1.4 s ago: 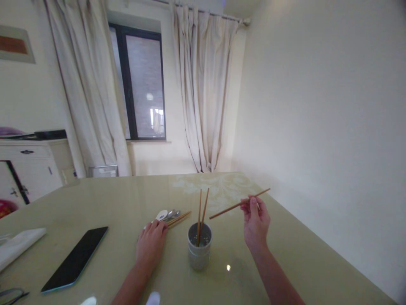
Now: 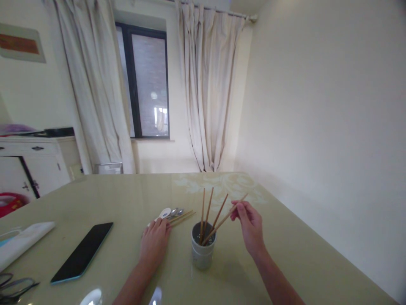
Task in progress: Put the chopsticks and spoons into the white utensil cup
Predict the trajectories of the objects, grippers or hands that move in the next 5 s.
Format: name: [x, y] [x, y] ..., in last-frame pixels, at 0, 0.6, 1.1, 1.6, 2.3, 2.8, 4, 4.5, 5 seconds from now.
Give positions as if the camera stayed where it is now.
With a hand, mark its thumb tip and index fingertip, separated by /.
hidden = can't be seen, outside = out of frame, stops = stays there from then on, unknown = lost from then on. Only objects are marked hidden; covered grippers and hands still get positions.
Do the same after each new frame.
white utensil cup: [203, 247] [203, 247] [203, 247] [203, 247] [203, 247] [203, 247] [203, 247] [194, 236] [199, 240]
light wooden chopstick: [225, 218] [220, 234] [220, 234] [220, 234] hidden hidden hidden hidden hidden
light wooden chopstick: [174, 224] [208, 216] [246, 207] [224, 230] [224, 230] [224, 230] [224, 230] hidden hidden
light wooden chopstick: [176, 219] [176, 219] [176, 219] [176, 219] [212, 216] [234, 210] [220, 222] hidden hidden
long thin metal spoon: [164, 225] [164, 225] [164, 225] [164, 225] [164, 225] [174, 223] hidden [234, 212] [212, 219]
left hand: [167, 228]/[168, 229] [192, 233]/[196, 235] [162, 227]/[166, 222] [166, 227]/[169, 226] [188, 230]/[193, 231] [166, 228]/[166, 230] [191, 241]/[195, 220] [204, 241]/[195, 222] [199, 259]/[200, 224]
right hand: [241, 203]/[233, 203] [209, 217]/[208, 224] [259, 198]/[255, 199] [222, 211]/[215, 226] [219, 209]/[214, 214] [248, 200]/[241, 199] [240, 201]/[239, 203] [253, 201]/[247, 200] [222, 213]/[220, 213]

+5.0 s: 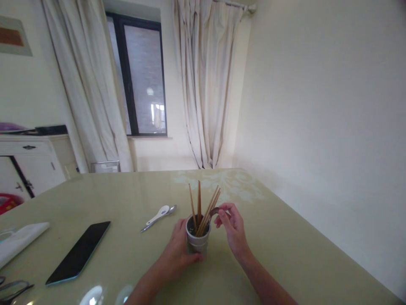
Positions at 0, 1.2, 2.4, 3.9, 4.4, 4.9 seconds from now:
white utensil cup: [198, 236] [199, 239] [199, 239] [198, 245] [196, 249] [197, 254]
shiny metal spoon: [160, 218] hidden [219, 215] [209, 224] [210, 233] [209, 230]
white ceramic spoon: [159, 214] [159, 214] [161, 216] [183, 224] [190, 237] [191, 238]
left hand: [198, 255]/[198, 221] [182, 229]/[186, 232] [162, 223]/[165, 218] [179, 224]/[174, 218] [189, 232]/[195, 225] [190, 230]/[187, 215]
right hand: [220, 209]/[219, 209] [209, 215]/[203, 223] [236, 201]/[233, 199] [205, 225]/[197, 220] [207, 246]/[197, 219] [205, 242]/[204, 219]

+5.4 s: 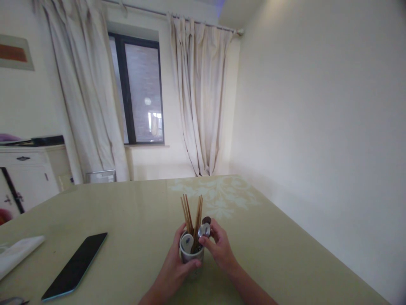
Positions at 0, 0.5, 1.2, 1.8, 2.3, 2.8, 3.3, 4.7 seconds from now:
white utensil cup: [192, 255] [193, 250] [192, 253] [193, 253] [192, 254] [194, 247] [222, 221] [239, 213]
left hand: [197, 260]/[188, 224] [202, 259]/[186, 221] [200, 262]/[193, 225] [202, 263]/[192, 225] [202, 268]/[194, 225] [198, 272]/[197, 237] [190, 258]/[189, 229] [198, 267]/[206, 257]
right hand: [199, 238]/[201, 234] [205, 230]/[196, 235] [202, 234]/[198, 233] [201, 235]/[199, 223] [200, 233]/[202, 214] [186, 259]/[192, 229] [216, 216]/[223, 207] [184, 268]/[178, 248]

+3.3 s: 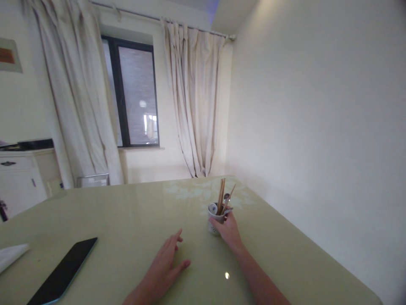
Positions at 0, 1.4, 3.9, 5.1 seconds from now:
white utensil cup: [216, 220] [233, 212] [200, 229] [180, 261]
shiny metal spoon: [227, 211] [227, 211] [227, 211] [196, 244]
left hand: [184, 260]/[183, 230] [192, 269]/[200, 257] [182, 238]/[178, 240] [180, 280]/[190, 238]
right hand: [210, 216]/[217, 207] [177, 269]/[171, 250] [192, 233]/[199, 218] [201, 245]/[191, 235]

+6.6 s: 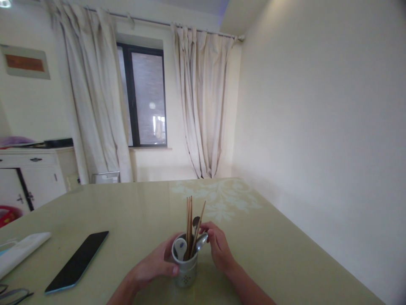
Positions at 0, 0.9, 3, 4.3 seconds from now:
bunch of wooden chopsticks: [190, 227] [190, 228] hidden [140, 243]
left hand: [175, 275]/[193, 237] [195, 213]/[195, 210] unknown
right hand: [209, 229]/[197, 232] [208, 219]/[200, 215] [198, 238]/[197, 221] [199, 239]/[199, 221]

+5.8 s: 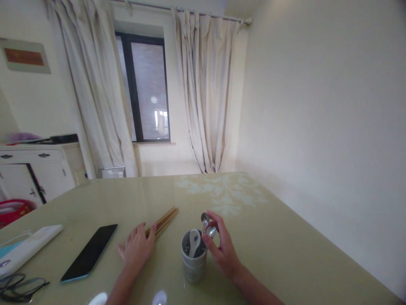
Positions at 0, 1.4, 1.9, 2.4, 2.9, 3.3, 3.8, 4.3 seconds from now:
bunch of wooden chopsticks: [152, 230] [157, 232] [157, 232] [157, 232] [157, 232] [157, 232] [161, 225] [172, 229]
long thin metal spoon: [204, 223] [204, 223] [204, 223] [204, 223] [207, 231] [209, 232] [218, 229] [216, 219]
shiny metal spoon: [209, 233] [212, 231] [206, 212] [192, 224] [150, 217] [155, 217] stops
left hand: [150, 225]/[145, 225] [185, 228]/[196, 233] [181, 226]/[193, 233] [179, 222]/[179, 226] [142, 219]/[145, 218] [142, 223]/[144, 223] [162, 228]/[161, 225] [171, 232]/[172, 227]
right hand: [206, 234]/[207, 214] [219, 217]/[217, 229] [225, 209]/[224, 211] [209, 219]/[204, 220] [215, 220]/[204, 219] [207, 223]/[204, 228] [223, 211]/[220, 211] [226, 210]/[227, 212]

